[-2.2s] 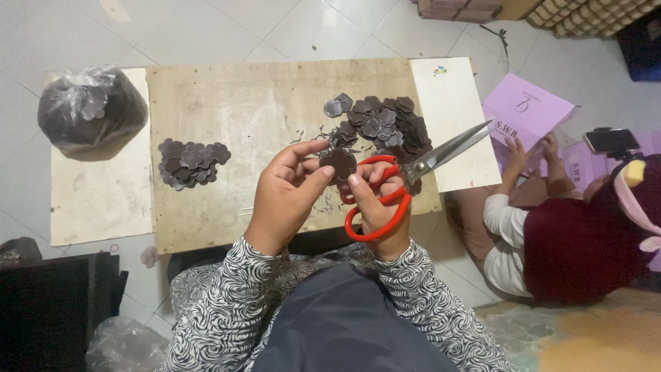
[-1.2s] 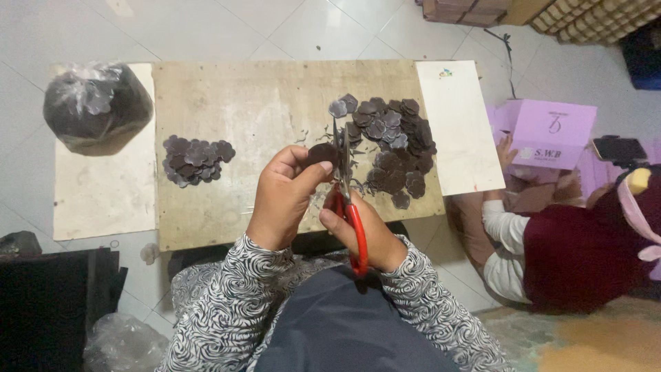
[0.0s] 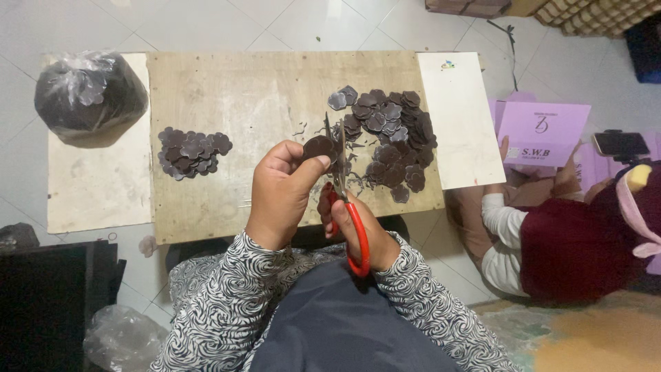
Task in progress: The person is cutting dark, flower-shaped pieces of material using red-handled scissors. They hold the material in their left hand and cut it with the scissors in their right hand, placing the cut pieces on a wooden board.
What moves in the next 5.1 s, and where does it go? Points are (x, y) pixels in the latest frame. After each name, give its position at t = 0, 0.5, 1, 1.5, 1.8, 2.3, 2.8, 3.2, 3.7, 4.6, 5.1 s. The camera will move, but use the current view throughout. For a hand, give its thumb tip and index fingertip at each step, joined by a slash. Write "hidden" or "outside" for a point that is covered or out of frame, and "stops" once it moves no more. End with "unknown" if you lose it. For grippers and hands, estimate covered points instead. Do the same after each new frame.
left hand: (323, 160)/(318, 158) (323, 159)/(319, 158) (317, 154)/(316, 159) (313, 154)/(314, 155) (313, 155)/(314, 156) (313, 155)/(311, 152) (310, 153)/(300, 133) (316, 160)/(301, 135) (319, 158)/(301, 131) (322, 162)/(315, 142) (324, 165)/(316, 147)

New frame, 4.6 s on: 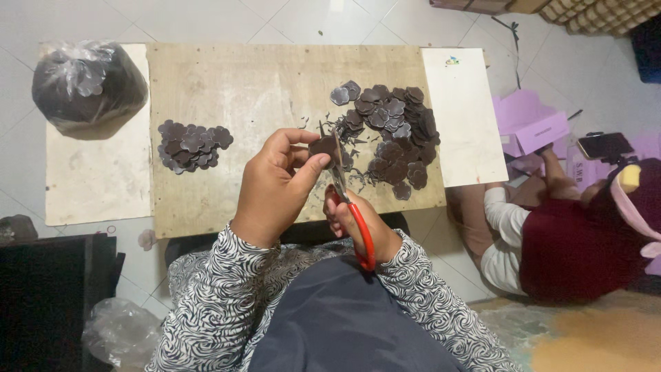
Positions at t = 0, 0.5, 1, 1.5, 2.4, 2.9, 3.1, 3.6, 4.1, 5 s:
dark brown flower-shaped piece: (324, 151) (324, 153) (328, 159) (334, 168) (334, 166) (332, 167) (330, 166) (328, 165) (323, 165) (316, 157)
left hand: (323, 158)/(316, 138) (325, 161)/(317, 143) (327, 161)/(317, 151) (334, 167)/(330, 165) (331, 165)/(327, 167) (330, 164)/(326, 167) (328, 164)/(325, 165) (327, 160)/(327, 163) (322, 159)/(324, 159) (315, 153)/(316, 153)

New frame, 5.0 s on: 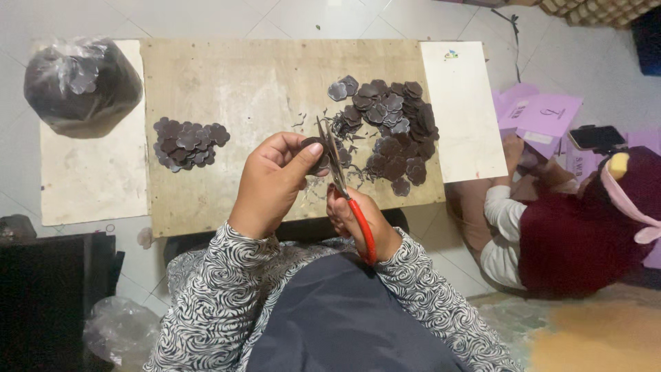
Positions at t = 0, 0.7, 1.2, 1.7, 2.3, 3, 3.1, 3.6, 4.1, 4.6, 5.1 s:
left hand: (314, 150)/(315, 150) (319, 152)/(319, 149) (315, 150)/(317, 141) (313, 153)/(307, 128) (318, 153)/(316, 154) (323, 153)/(318, 155) (323, 155)/(319, 157) (329, 154)/(325, 157) (321, 153)/(320, 153) (316, 150)/(315, 151) (310, 148)/(310, 144)

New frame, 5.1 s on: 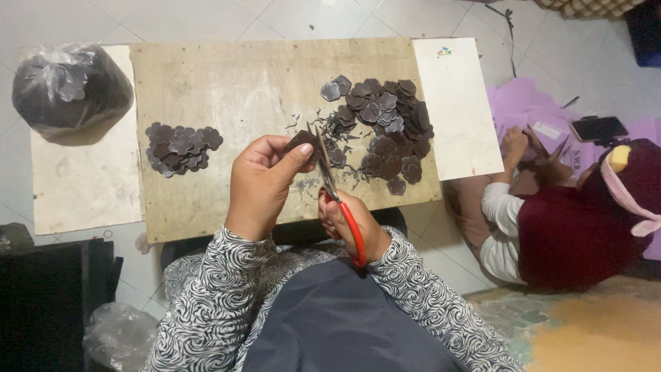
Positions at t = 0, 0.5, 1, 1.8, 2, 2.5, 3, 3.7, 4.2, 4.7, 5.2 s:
dark brown flower-shaped piece: (304, 148) (305, 152) (306, 152) (311, 156) (310, 155) (315, 163) (320, 168) (328, 169) (325, 166) (315, 167) (307, 164)
left hand: (304, 149)/(304, 146) (309, 158)/(305, 153) (308, 156)/(305, 153) (313, 161)/(307, 158) (313, 160)/(308, 157) (318, 164)/(318, 167) (323, 165)/(323, 166) (328, 167)/(327, 169) (325, 162)/(326, 163) (315, 162)/(316, 161) (310, 161)/(312, 160)
right hand: (332, 203)/(330, 220) (331, 207)/(326, 218) (332, 205)/(326, 216) (335, 211)/(324, 216) (334, 210)/(326, 217) (342, 210)/(323, 218) (345, 214)/(322, 220) (341, 204)/(329, 212) (341, 199)/(329, 210) (337, 204)/(329, 214) (333, 204)/(327, 216)

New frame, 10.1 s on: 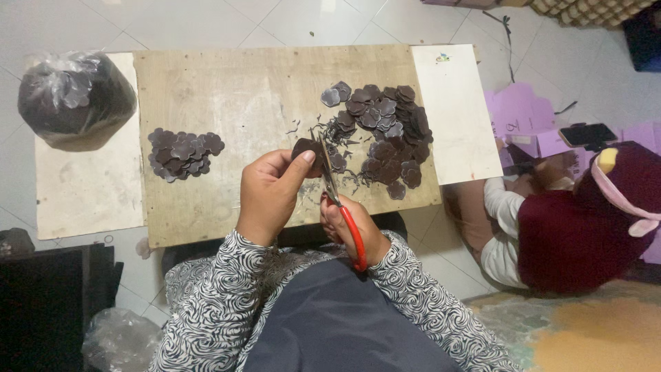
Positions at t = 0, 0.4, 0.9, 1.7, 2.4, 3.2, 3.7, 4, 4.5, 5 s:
dark brown flower-shaped piece: (308, 156) (309, 158) (309, 159) (306, 159) (308, 162) (311, 163) (311, 161) (314, 164) (316, 169) (316, 169)
left hand: (308, 157)/(316, 159) (311, 161)/(315, 164) (311, 161)/(315, 167) (306, 160)/(310, 162) (311, 166)/(311, 173) (314, 166)/(316, 171) (314, 164)/(315, 167) (314, 169)/(316, 167) stops

